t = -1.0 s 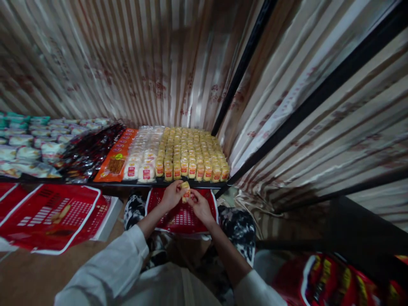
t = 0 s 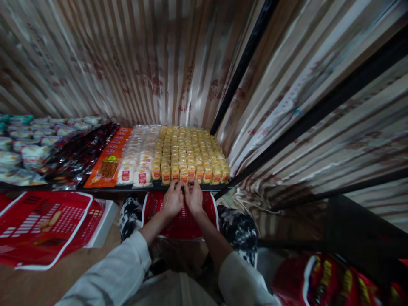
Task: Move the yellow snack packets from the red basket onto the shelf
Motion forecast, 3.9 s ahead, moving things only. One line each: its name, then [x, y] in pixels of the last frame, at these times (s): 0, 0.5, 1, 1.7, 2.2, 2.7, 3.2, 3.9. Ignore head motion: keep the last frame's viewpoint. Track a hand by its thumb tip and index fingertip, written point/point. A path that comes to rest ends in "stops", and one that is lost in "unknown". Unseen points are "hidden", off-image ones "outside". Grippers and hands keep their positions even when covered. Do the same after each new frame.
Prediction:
left hand: [180, 192]/[183, 181] [179, 192]/[183, 181] [181, 191]/[186, 180] [181, 191]/[185, 181] [181, 191]/[185, 182] [180, 192]/[184, 182] [168, 192]/[172, 182] [167, 191]/[173, 181]
right hand: [186, 184]/[187, 182] [187, 185]/[185, 183] [187, 187]/[183, 180] [189, 190]/[189, 175] [188, 191]/[185, 176] stops

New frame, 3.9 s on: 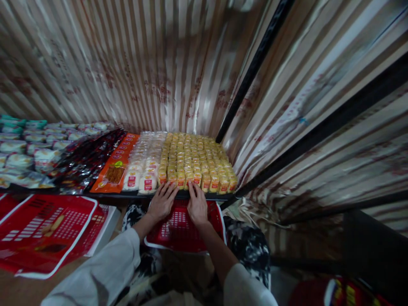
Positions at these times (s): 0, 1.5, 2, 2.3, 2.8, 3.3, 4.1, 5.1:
left hand: [172, 199]/[179, 189] [183, 204]/[190, 193] [184, 204]/[192, 192] [184, 205]/[191, 194] [184, 205]/[193, 193] [184, 205]/[193, 194] [185, 206]/[191, 195] [167, 205]/[174, 191]
right hand: [193, 198]/[189, 182] [200, 202]/[195, 185] [202, 201]/[196, 184] [203, 203]/[197, 186] [208, 204]/[204, 186] [212, 206]/[207, 188] [210, 204]/[205, 187] [193, 202]/[191, 185]

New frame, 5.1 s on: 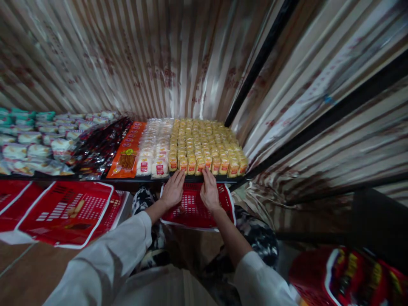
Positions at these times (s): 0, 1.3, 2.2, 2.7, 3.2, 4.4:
left hand: [180, 187]/[186, 175] [181, 177]/[182, 163] [182, 186]/[189, 173] [185, 185]/[194, 173] [186, 185]/[193, 174] [193, 187]/[199, 177]
right hand: [205, 184]/[203, 169] [187, 166]/[195, 155] [197, 180]/[199, 168] [199, 182]/[197, 169] [201, 183]/[198, 170] [202, 180]/[200, 168]

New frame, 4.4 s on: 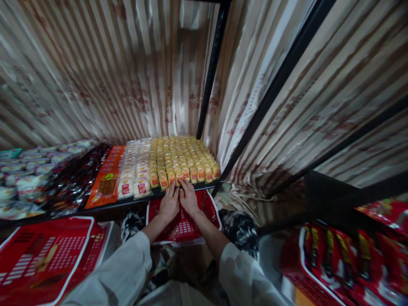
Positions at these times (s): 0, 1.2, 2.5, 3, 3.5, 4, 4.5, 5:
left hand: [175, 199]/[179, 188] [164, 201]/[167, 188] [148, 207]/[152, 194] [126, 198]/[125, 189] [119, 190]/[119, 182] [122, 188]/[120, 180] [123, 187]/[121, 178] [123, 187]/[122, 177]
right hand: [182, 190]/[179, 180] [173, 198]/[165, 186] [172, 201]/[166, 190] [170, 210]/[165, 199] [165, 211]/[160, 200] [145, 205]/[136, 198] [139, 195]/[134, 186] [135, 190]/[133, 178]

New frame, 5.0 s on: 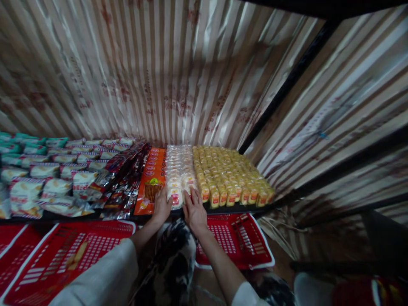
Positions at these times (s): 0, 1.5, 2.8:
right hand: [185, 205]/[184, 191] [191, 212]/[185, 202] [174, 198]/[171, 188]

